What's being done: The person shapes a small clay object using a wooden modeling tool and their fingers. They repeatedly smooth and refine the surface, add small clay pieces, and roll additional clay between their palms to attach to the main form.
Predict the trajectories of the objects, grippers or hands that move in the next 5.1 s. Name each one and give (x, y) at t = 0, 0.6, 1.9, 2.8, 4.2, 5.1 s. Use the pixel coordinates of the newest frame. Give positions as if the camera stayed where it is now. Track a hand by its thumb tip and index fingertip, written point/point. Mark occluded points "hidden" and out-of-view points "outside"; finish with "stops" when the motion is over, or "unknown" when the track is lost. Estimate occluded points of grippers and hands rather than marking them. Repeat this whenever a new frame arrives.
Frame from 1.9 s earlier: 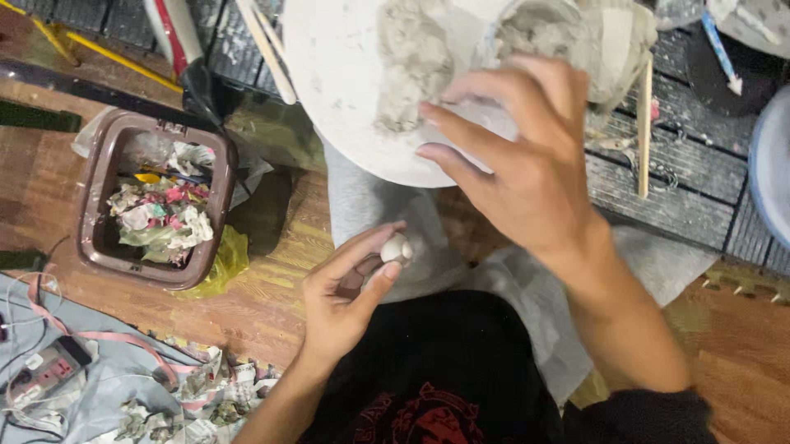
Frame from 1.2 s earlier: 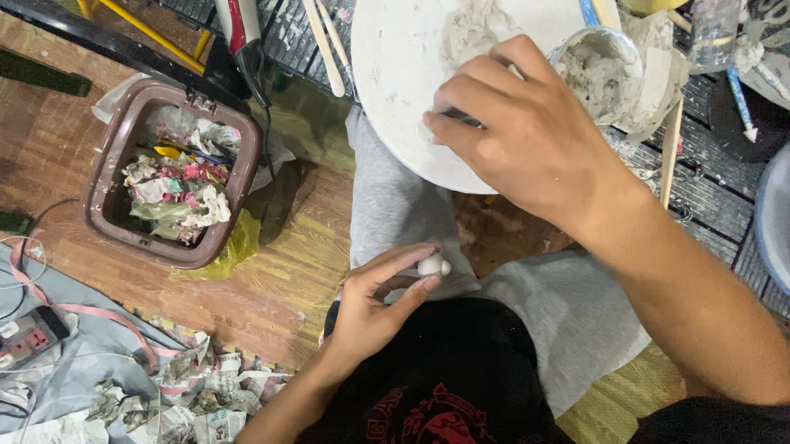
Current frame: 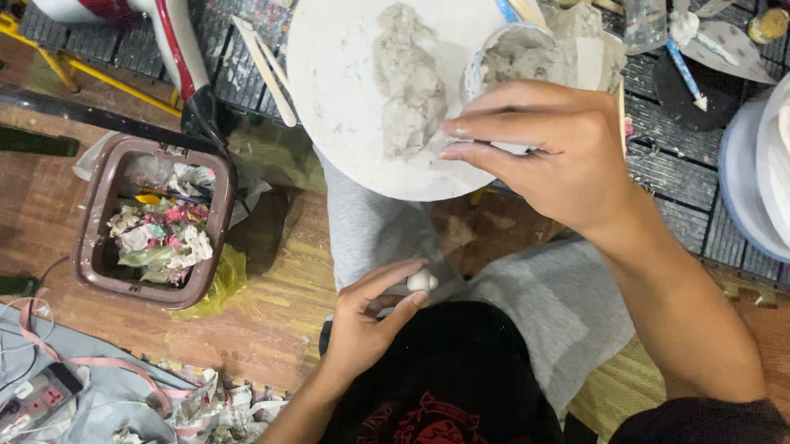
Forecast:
small rounded clay figure: (421, 281) (426, 251) (428, 240) (422, 225) (444, 299) (432, 229)
tiny clay ball: (444, 139) (466, 214) (474, 243) (464, 226) (495, 300) (482, 287)
left hand: (421, 296)/(422, 263) (410, 256)/(430, 231) (464, 249)/(471, 240) (428, 184)/(444, 193) (434, 310)/(453, 239) (437, 257)/(417, 197)
right hand: (455, 150)/(454, 123) (478, 216)/(474, 193) (472, 264)/(480, 235) (462, 242)/(471, 225) (498, 304)/(502, 286) (490, 292)/(493, 275)

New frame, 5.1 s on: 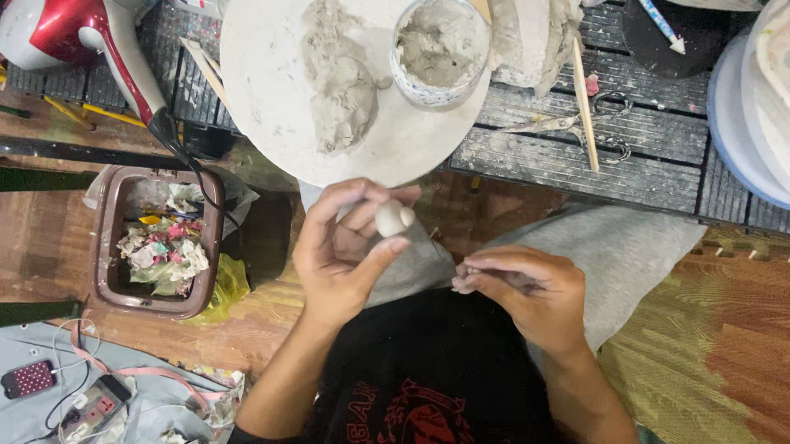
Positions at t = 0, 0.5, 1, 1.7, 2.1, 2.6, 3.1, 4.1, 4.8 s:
small rounded clay figure: (393, 218) (406, 205) (471, 203) (412, 153) (419, 147) (409, 150) stops
tiny clay ball: (463, 271) (447, 257) (509, 224) hidden hidden hidden hidden hidden (470, 298)
left hand: (404, 246)/(369, 189) (375, 203)/(393, 178) (472, 222)/(467, 177) (420, 179)/(391, 136) (421, 171)/(397, 135) (410, 224)/(414, 178) (454, 206)/(524, 191) (415, 216)/(507, 192) (447, 213)/(534, 224)
right hand: (472, 276)/(473, 258) (461, 255)/(463, 239) (512, 226)/(521, 215) (415, 245)/(431, 149) (432, 231)/(443, 150) (452, 271)/(476, 231) (486, 315)/(495, 219) (432, 240)/(505, 175) (452, 360)/(488, 239)

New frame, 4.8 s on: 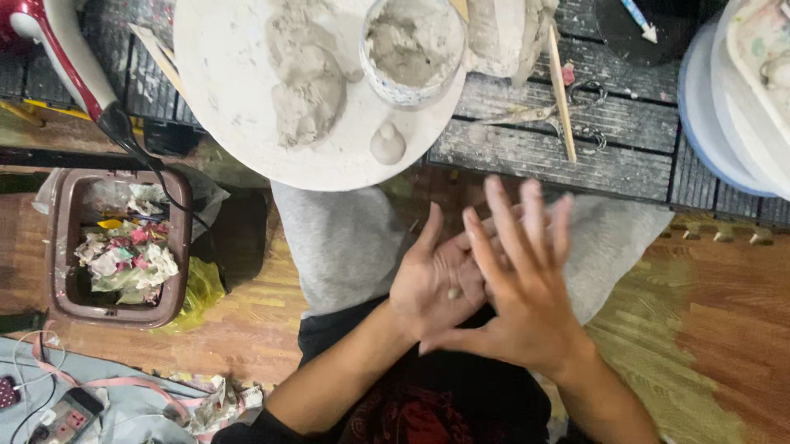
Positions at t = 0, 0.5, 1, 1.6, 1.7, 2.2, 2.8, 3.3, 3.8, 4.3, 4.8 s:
small rounded clay figure: (388, 143) (388, 143) (388, 143) (386, 145) (389, 154) (415, 248) (438, 304) (448, 328) (455, 334) (447, 341) (450, 350)
tiny clay ball: (453, 292) (446, 300) (497, 320) (478, 242) (472, 229) (444, 262) (453, 330) (456, 360) (466, 362) stops
left hand: (427, 207)/(514, 216) (401, 200)/(500, 193) (392, 221)/(350, 163) (399, 161)/(369, 129) (398, 176)/(373, 140) (409, 248)/(402, 237) (439, 305)/(430, 293) (441, 333)/(435, 313) (462, 343)/(447, 320) (449, 394)/(424, 335) (458, 394)/(435, 340)
right hand: (436, 356)/(469, 233) (444, 318)/(453, 300) (495, 331)/(498, 313) (479, 252)/(484, 241) (472, 245)/(477, 229) (443, 273)/(455, 262) (447, 352)/(467, 342) (447, 374)/(464, 368) (462, 374)/(495, 355) (476, 390)/(492, 350) (473, 380)/(481, 347)

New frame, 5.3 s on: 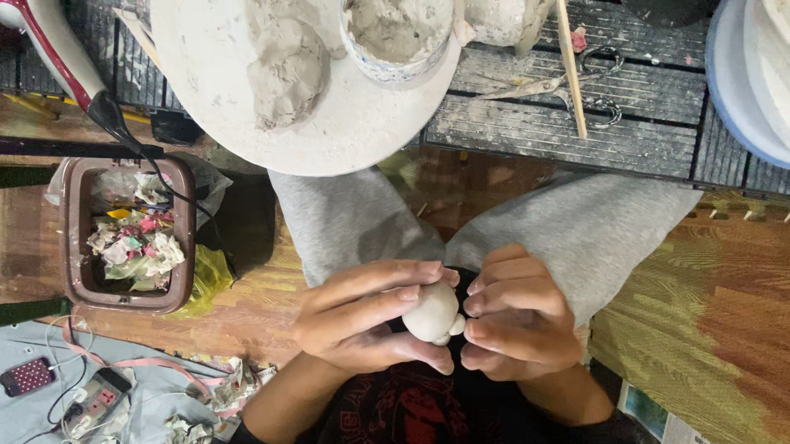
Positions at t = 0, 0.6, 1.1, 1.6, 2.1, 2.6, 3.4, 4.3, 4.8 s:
small rounded clay figure: (431, 312) (449, 332) (454, 325) (456, 334) (456, 335) (449, 320) (454, 342) (454, 347) (461, 350)
tiny clay ball: (457, 324) (464, 367) (470, 344) (475, 358) (475, 358) (469, 314) (463, 325) (471, 337) (478, 338)
left hand: (445, 374)/(420, 287) (444, 390)/(445, 301) (457, 357)/(449, 299) (461, 362)/(450, 307) (452, 361)/(452, 309) (458, 353)/(439, 306) (466, 351)/(451, 327) (451, 359)/(444, 319) (458, 364)/(462, 337)
right hand: (462, 366)/(472, 338) (456, 376)/(476, 367) (482, 375)/(511, 332) (472, 362)/(495, 350) (462, 358)/(485, 348) (478, 363)/(493, 323) (475, 358)/(476, 316) (505, 368)/(494, 319) (488, 359)/(488, 322)

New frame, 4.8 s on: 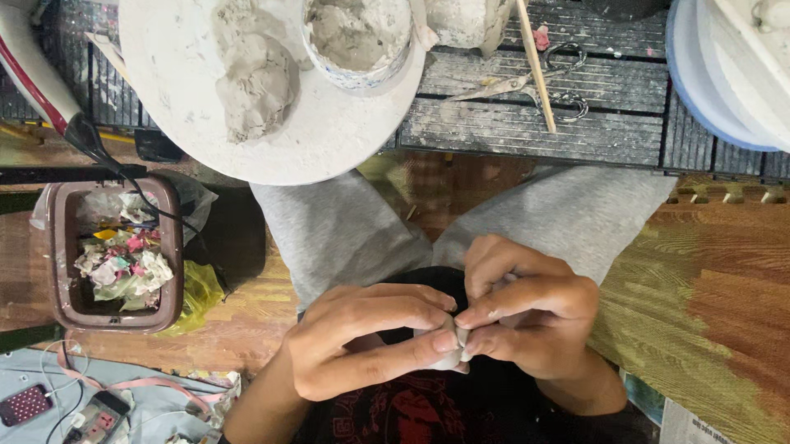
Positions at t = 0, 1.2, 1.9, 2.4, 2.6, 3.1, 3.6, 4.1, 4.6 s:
small rounded clay figure: (443, 347) (455, 363) (467, 388) (462, 381) (466, 386) (468, 373) (434, 331) (445, 320) (399, 262)
tiny clay ball: (460, 334) (480, 359) (488, 388) (489, 382) (489, 391) (489, 371) (455, 344) hidden hidden
left hand: (443, 361)/(443, 334) (463, 404)/(448, 352) (477, 399)/(467, 378) (465, 405)/(450, 364) (469, 403)/(461, 370) (462, 374)/(455, 354) (421, 363)/(429, 312) (445, 365)/(436, 297) (412, 284)/(403, 247)
right hand: (472, 354)/(470, 318) (501, 393)/(484, 350) (503, 413)/(493, 385) (519, 416)/(514, 392) (505, 415)/(514, 393) (497, 373)/(502, 338) (498, 386)/(488, 322) (481, 333)/(464, 300) (462, 271)/(444, 235)

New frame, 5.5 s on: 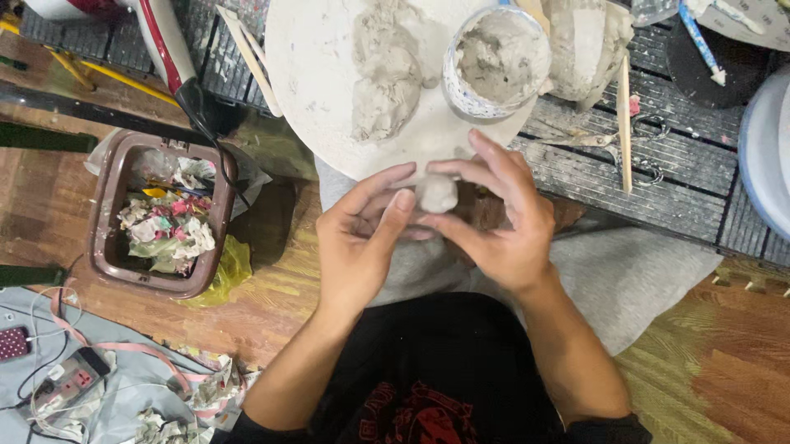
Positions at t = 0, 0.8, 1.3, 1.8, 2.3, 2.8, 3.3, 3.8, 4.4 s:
small rounded clay figure: (436, 192) (445, 156) stops
small pinch of clay: hidden hidden hidden (362, 137) (325, 134) (449, 276) (470, 281) (477, 283) (485, 286)
left hand: (407, 202)/(411, 173) (376, 150)/(356, 116) (375, 144)/(362, 120) (366, 142)/(356, 132) (331, 140)/(325, 128) (440, 269)/(464, 274) (465, 284)/(476, 283) (468, 276)/(481, 278) (471, 289)/(479, 282)
right hand: (427, 217)/(478, 134) (429, 175)/(477, 147) (433, 185)/(497, 139) (432, 192)/(498, 140) (440, 204)/(505, 149) (439, 294)/(454, 258) (464, 298)/(477, 280) (469, 310)/(494, 270) (483, 296)/(496, 280)

